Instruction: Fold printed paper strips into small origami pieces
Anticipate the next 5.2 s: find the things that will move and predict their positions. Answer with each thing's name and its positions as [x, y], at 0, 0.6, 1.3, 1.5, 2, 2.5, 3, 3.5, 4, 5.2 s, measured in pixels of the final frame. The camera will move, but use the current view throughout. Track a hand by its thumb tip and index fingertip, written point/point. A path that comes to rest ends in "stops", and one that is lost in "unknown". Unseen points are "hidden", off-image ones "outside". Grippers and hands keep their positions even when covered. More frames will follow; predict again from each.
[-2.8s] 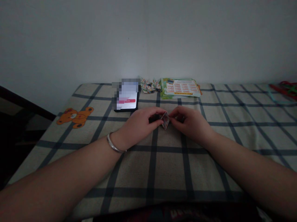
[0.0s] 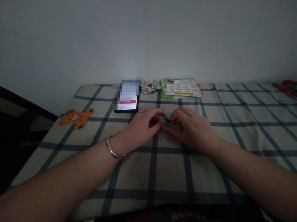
left hand: [162, 123]/[164, 116] [164, 123]/[167, 121] [161, 125]/[160, 126] [164, 126]/[162, 125] [163, 125]/[161, 126] [163, 125]/[164, 127] [162, 126]/[164, 127] [159, 122]/[161, 124] [157, 123]/[160, 124] [159, 125]/[157, 126]
right hand: [168, 128]/[171, 123] [168, 127]/[170, 126] [169, 127]/[169, 126] [171, 125]/[171, 127] [169, 125]/[168, 124] [171, 127]/[169, 126] [171, 127]/[169, 127] [172, 123]/[169, 123] [173, 122]/[171, 121] [177, 123]/[180, 125]

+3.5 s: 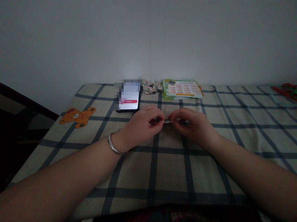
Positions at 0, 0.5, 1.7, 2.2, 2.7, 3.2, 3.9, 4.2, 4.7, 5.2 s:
small folded paper boat: [168, 121] [168, 123] [170, 125] [170, 125] [171, 127] [171, 127] [170, 125] [170, 124] [169, 122] [168, 121]
left hand: [161, 122]/[163, 123] [159, 123]/[162, 124] [161, 124]/[159, 125] [164, 125]/[164, 127] [167, 126]/[165, 128] [168, 127]/[166, 128] [164, 127]/[164, 127] [163, 125]/[165, 125] [159, 122]/[159, 122] [164, 126]/[161, 119]
right hand: [174, 123]/[171, 123] [174, 121]/[173, 120] [178, 123]/[181, 125] [175, 127]/[176, 124] [174, 126]/[173, 126] [174, 126]/[173, 126] [172, 126]/[175, 128] [174, 129]/[177, 126] stops

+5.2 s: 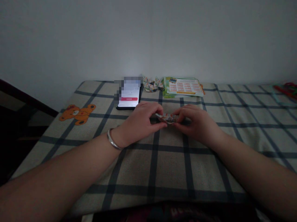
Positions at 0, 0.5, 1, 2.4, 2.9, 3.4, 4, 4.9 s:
left hand: [165, 124]/[162, 116] [168, 126]/[167, 114] [166, 121]/[168, 113] [165, 121]/[162, 122] [157, 114]/[164, 114] [157, 116]/[163, 110] [161, 121]/[161, 120] [166, 122]/[163, 122]
right hand: [174, 123]/[179, 125] [173, 124]/[175, 123] [173, 122]/[178, 122] [171, 122]/[173, 124] [180, 118]/[173, 120] [179, 117]/[173, 111] [171, 123]/[170, 119] [169, 123]/[170, 123]

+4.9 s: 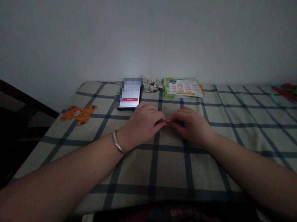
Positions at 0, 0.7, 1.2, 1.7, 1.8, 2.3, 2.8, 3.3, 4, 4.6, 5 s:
small folded paper boat: [168, 121] [168, 115] [168, 115] [174, 106] [172, 107] [153, 94] stops
left hand: [166, 123]/[163, 122] [155, 114]/[158, 115] [158, 114]/[160, 112] [161, 125]/[162, 125] [162, 126]/[163, 125] [161, 127]/[164, 126] [162, 128]/[165, 126] [161, 127]/[165, 126] [159, 126]/[165, 126] stops
right hand: [169, 123]/[170, 124] [179, 116]/[176, 118] [180, 119]/[177, 117] [183, 111]/[183, 112] [181, 111]/[180, 113] [162, 99]/[163, 100] [160, 99]/[160, 92] [180, 96]/[181, 90] [181, 92]/[181, 94] [183, 91]/[185, 94] [185, 90]/[185, 92]

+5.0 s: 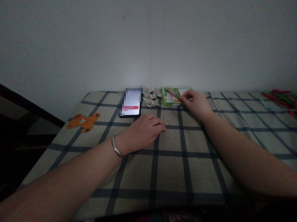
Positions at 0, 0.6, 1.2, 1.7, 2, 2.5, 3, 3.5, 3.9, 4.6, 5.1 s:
printed paper sheet: [176, 96] [179, 100] [175, 119] [171, 124] [170, 122] [169, 125] [172, 136] [174, 140] [175, 134] stops
left hand: [159, 132]/[165, 131] [158, 129]/[163, 125] [159, 131]/[164, 125] [163, 139]/[164, 134] [163, 136]/[161, 135] [166, 140]/[162, 138] [160, 130]/[164, 124] [161, 130]/[166, 127] [167, 133]/[170, 119] [168, 138]/[171, 130] [168, 139]/[171, 130]
right hand: [181, 98]/[181, 100] [186, 110]/[185, 110] [181, 131]/[178, 132] [181, 134]/[178, 136] [181, 133]/[179, 134] [177, 141]/[175, 142] [185, 148]/[183, 150] [183, 144]/[183, 147] [182, 131]/[183, 132] [182, 127]/[183, 126] [181, 127]/[183, 126]

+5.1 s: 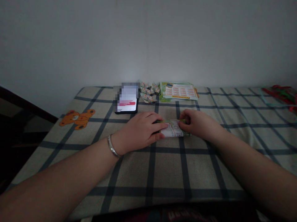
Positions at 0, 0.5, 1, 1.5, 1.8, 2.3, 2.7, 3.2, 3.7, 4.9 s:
printed paper sheet: [173, 128] [172, 130] [171, 129] [168, 128] [168, 126] [169, 125] [167, 123] [167, 122] [164, 121] [167, 122]
left hand: [165, 136]/[168, 127] [163, 134]/[165, 129] [164, 131]/[165, 120] [160, 125]/[160, 120] [160, 121]/[161, 119] [159, 121]/[162, 115] [157, 117]/[158, 112] [157, 116]/[159, 112] [153, 113]/[157, 108] [157, 115]/[157, 112]
right hand: [180, 124]/[182, 122] [180, 125]/[182, 121] [180, 124]/[182, 123] [177, 122]/[179, 117] [175, 119]/[174, 110] [175, 116]/[177, 117] [174, 118]/[174, 109] [174, 117]/[175, 112] [171, 123]/[172, 112] [176, 115]/[172, 110]

